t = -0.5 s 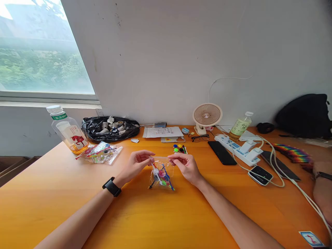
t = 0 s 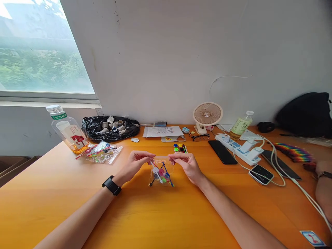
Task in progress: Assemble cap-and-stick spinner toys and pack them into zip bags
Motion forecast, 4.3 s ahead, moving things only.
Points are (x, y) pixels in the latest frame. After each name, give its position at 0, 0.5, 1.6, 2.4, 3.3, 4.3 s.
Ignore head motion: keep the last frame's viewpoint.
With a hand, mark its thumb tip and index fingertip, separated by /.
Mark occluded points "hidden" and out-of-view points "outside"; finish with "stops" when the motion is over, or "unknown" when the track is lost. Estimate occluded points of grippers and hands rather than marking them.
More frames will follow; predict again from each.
clear zip bag of spinner toys: (161, 173) (162, 176) (163, 178) (162, 179) (118, 142) (125, 144)
left hand: (152, 157)/(154, 158) (156, 161)/(156, 160) (161, 163)/(161, 160) (161, 161)/(159, 168) (126, 146)/(129, 145) (147, 156)/(150, 152)
right hand: (173, 158)/(169, 158) (168, 160)/(167, 158) (163, 165)/(164, 170) (167, 164)/(167, 169) (183, 148)/(181, 151) (177, 155)/(178, 144)

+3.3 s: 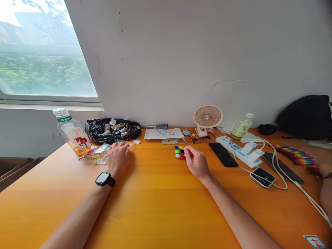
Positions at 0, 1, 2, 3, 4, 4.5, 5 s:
clear zip bag of spinner toys: (120, 144) (128, 146) stops
green cap: (177, 151) (177, 151) (159, 168) hidden (160, 166) (163, 170) (164, 168)
red cap: (183, 157) (182, 157) (176, 167) (186, 173) stops
black cap: (182, 151) hidden (166, 165) (159, 170) (154, 171) stops
white cap: (177, 156) (178, 156) (171, 167) hidden hidden hidden hidden
green stick: hidden hidden hidden (173, 171) (177, 164) (183, 167) (178, 163)
red stick: hidden hidden hidden (172, 159) (183, 153) stops
black stick: hidden hidden hidden (165, 158) (167, 163) (168, 162) (171, 163)
blue stick: hidden hidden hidden (172, 168) (173, 159) stops
left hand: (128, 148)/(130, 147) (148, 158)/(151, 154) (161, 172)/(164, 165) (164, 174)/(164, 172) (161, 172)/(165, 163) (164, 174)/(166, 169) (165, 172)/(169, 168)
right hand: (184, 150)/(181, 153) (178, 157)/(179, 146) (168, 169)/(164, 161) (177, 160)/(176, 161) (177, 165)/(176, 165) (185, 157)/(182, 158) (183, 166)/(183, 168)

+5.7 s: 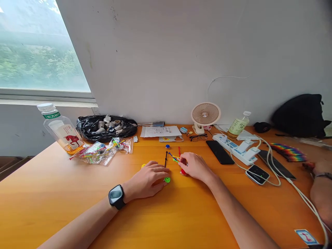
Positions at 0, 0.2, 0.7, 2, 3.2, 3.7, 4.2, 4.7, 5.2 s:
green stick: (176, 160) (177, 160) (175, 158) (166, 160) (166, 172) (166, 173) (166, 173) (165, 175) (166, 176)
black stick: (166, 159) (175, 156) stops
left hand: (167, 183)/(173, 178) (167, 186)/(174, 182) (166, 183)/(170, 177) (167, 180)/(168, 166) (166, 174)/(166, 175) (166, 175)/(166, 172) (164, 175)/(166, 173) (161, 176)/(165, 175) (160, 168)/(165, 165)
right hand: (181, 163)/(182, 165) (183, 163)/(182, 166) (179, 158)/(178, 161) (169, 165)/(169, 162) (165, 176)/(167, 173) (165, 176)/(167, 173) (166, 176)/(167, 173) (167, 176)/(167, 169) (168, 166)/(169, 164)

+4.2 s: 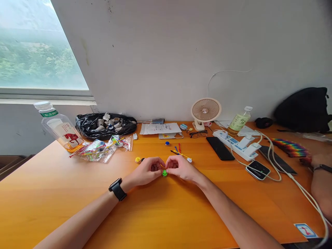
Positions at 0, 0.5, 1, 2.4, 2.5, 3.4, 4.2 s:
left hand: (164, 172)/(166, 170) (161, 173)/(165, 171) (159, 164)/(164, 162) (151, 155)/(151, 157) stops
right hand: (166, 173)/(167, 170) (167, 173)/(167, 166) (168, 163)/(169, 161) (172, 156)/(174, 161) (172, 156)/(174, 161) (172, 154)/(173, 158) (182, 156)/(181, 157)

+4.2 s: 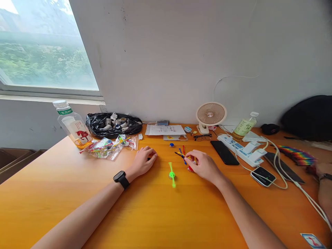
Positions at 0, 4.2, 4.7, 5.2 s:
red stick: (184, 150) (184, 150) (192, 150) (190, 151)
right hand: (186, 158)/(185, 159) (179, 165)/(174, 167) (195, 154)/(190, 153) (192, 152)/(190, 154)

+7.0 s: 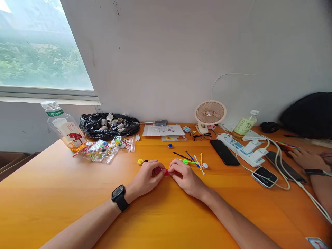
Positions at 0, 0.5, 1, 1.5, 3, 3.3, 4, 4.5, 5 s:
left hand: (164, 171)/(166, 173) (164, 176)/(168, 177) (164, 177)/(168, 175) (159, 162)/(161, 164) (144, 147)/(138, 155) (135, 148)/(141, 144) (132, 149)/(136, 142) (136, 151)/(139, 147) (148, 159)/(149, 160)
right hand: (172, 172)/(170, 177) (173, 174)/(171, 179) (172, 172)/(169, 175) (179, 159)/(171, 164) (188, 151)/(182, 160) (187, 151)/(182, 160) (189, 149)/(185, 158) (188, 153)/(187, 157) (202, 154)/(201, 155)

